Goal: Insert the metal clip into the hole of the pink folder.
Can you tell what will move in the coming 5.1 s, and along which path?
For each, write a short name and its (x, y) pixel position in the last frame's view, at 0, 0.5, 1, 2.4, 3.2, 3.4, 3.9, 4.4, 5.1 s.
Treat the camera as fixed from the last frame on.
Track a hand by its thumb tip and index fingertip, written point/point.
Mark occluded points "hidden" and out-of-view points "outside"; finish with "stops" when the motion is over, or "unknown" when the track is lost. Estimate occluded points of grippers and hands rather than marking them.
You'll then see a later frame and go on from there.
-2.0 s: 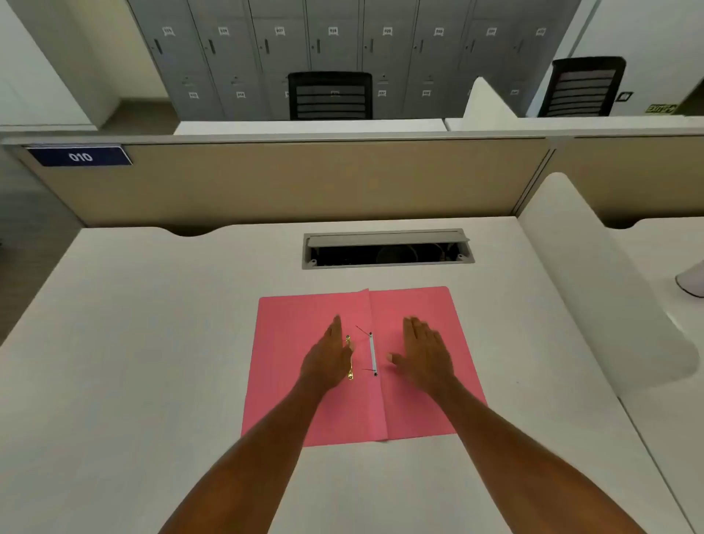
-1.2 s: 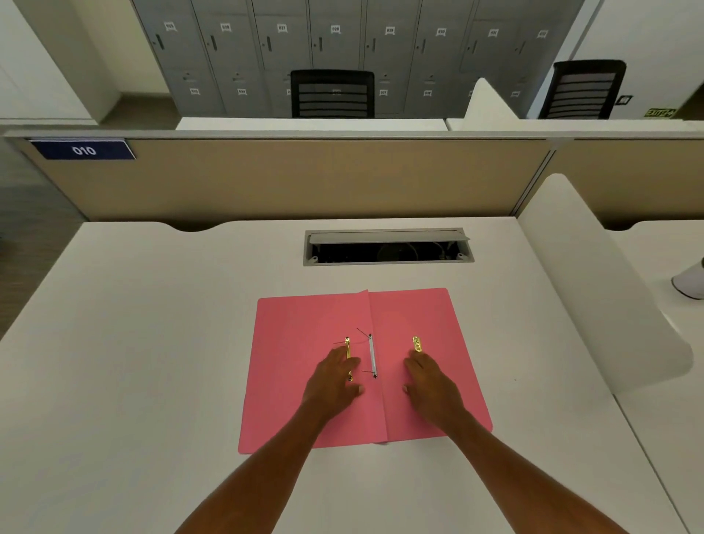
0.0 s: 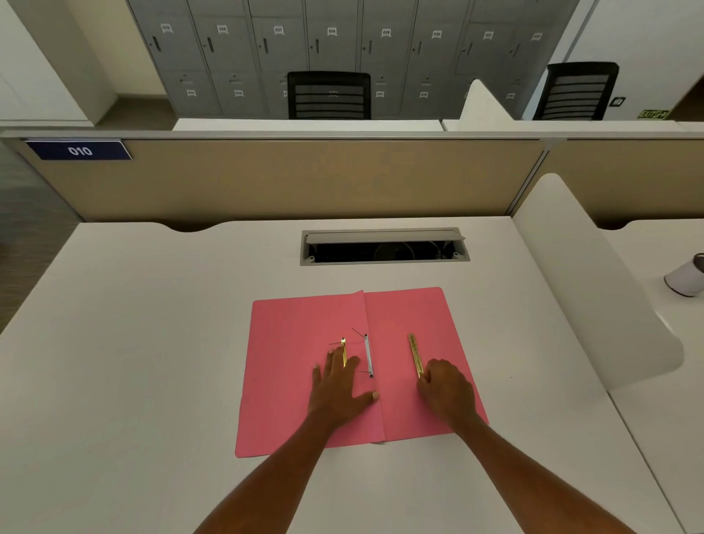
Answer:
gold metal clip strip: (416, 357) (414, 353) (414, 355) (409, 358) (418, 355) (427, 354) (415, 343) (382, 346) (357, 345)
left hand: (377, 391)/(357, 357) (369, 385)/(357, 358) (369, 386)/(356, 358) (365, 382)/(358, 361) (400, 387)/(412, 380) (412, 385)/(417, 392) (404, 380)/(409, 379) (353, 386)/(358, 384) (365, 380)/(368, 372)
right hand: (426, 374)/(429, 379) (423, 373)/(426, 378) (422, 375)/(424, 378) (425, 379)/(427, 381) (419, 387)/(427, 395) (424, 391)/(431, 403) (412, 378)/(411, 378) (385, 378)/(383, 375) (370, 375)/(370, 369)

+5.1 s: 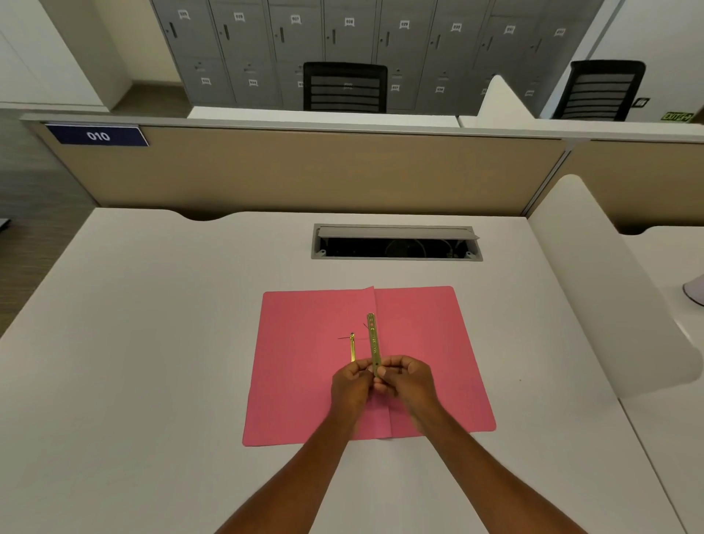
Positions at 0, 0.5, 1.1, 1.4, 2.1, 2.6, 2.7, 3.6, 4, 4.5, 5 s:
left hand: (373, 376)/(376, 368) (374, 376)/(377, 369) (369, 371)/(376, 366) (359, 353)/(365, 340) (367, 350)/(381, 334) (369, 350)/(378, 333) (369, 350)/(378, 334) (371, 346)/(376, 332) (366, 349)/(366, 329) (370, 355)/(376, 335) (378, 363)/(377, 336)

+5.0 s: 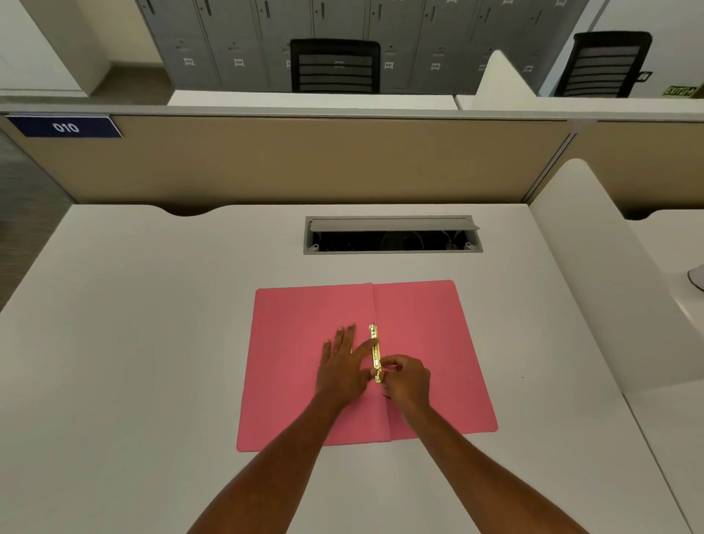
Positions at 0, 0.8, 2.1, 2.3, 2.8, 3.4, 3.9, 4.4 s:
right hand: (378, 373)/(379, 365) (383, 373)/(382, 365) (387, 378)/(385, 374) (387, 383)/(388, 376) (385, 389)/(384, 387) (384, 367)/(380, 353) (391, 325)/(381, 321) (382, 313)/(375, 311)

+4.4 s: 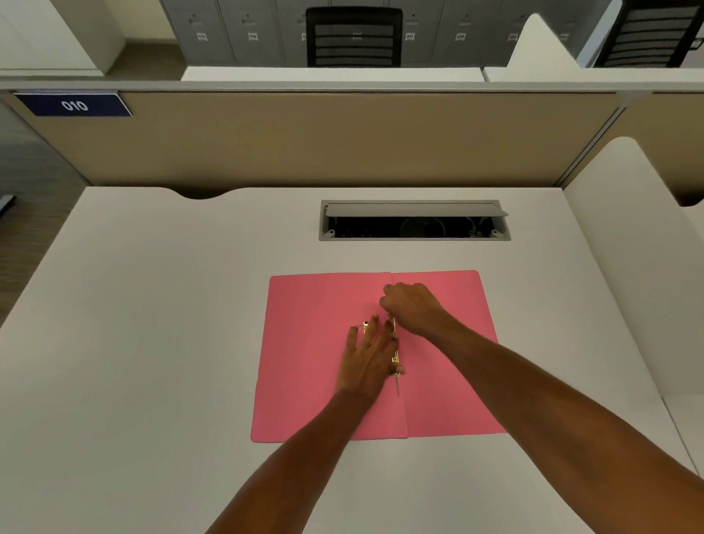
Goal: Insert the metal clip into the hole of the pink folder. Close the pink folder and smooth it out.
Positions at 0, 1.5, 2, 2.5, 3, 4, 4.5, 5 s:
left hand: (397, 366)/(391, 333) (389, 355)/(393, 332) (377, 357)/(395, 329) (321, 383)/(309, 354) (281, 398)/(260, 387) (257, 383)/(263, 384) (259, 372)/(261, 384) (260, 366)/(266, 371)
right hand: (401, 304)/(394, 303) (403, 322)/(399, 312) (378, 421)/(401, 377) stops

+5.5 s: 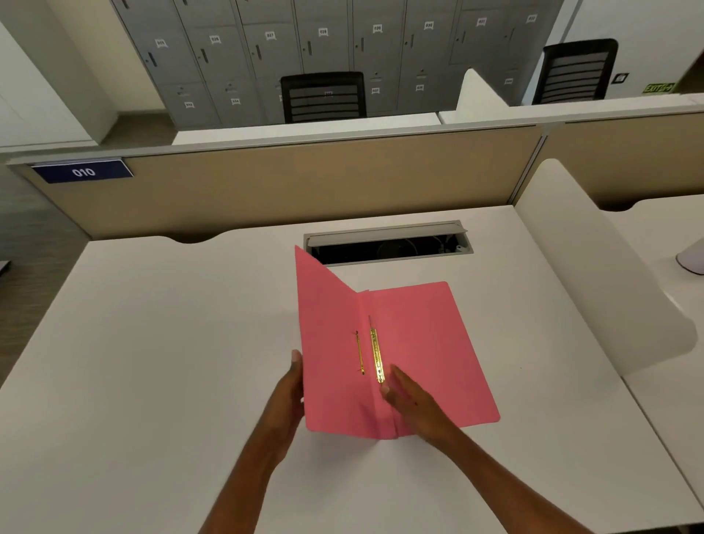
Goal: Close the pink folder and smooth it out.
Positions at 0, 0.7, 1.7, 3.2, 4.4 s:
pink folder: (376, 358) (417, 349) (422, 356) (376, 321) (248, 274)
left hand: (296, 353)/(330, 356) (414, 416)/(399, 370) (405, 416)/(396, 377) (346, 385)/(341, 369) (211, 320)/(205, 316)
right hand: (380, 384)/(390, 362) (464, 338)/(423, 346) (437, 400)/(460, 359) (412, 372)/(454, 341) (296, 318)/(292, 317)

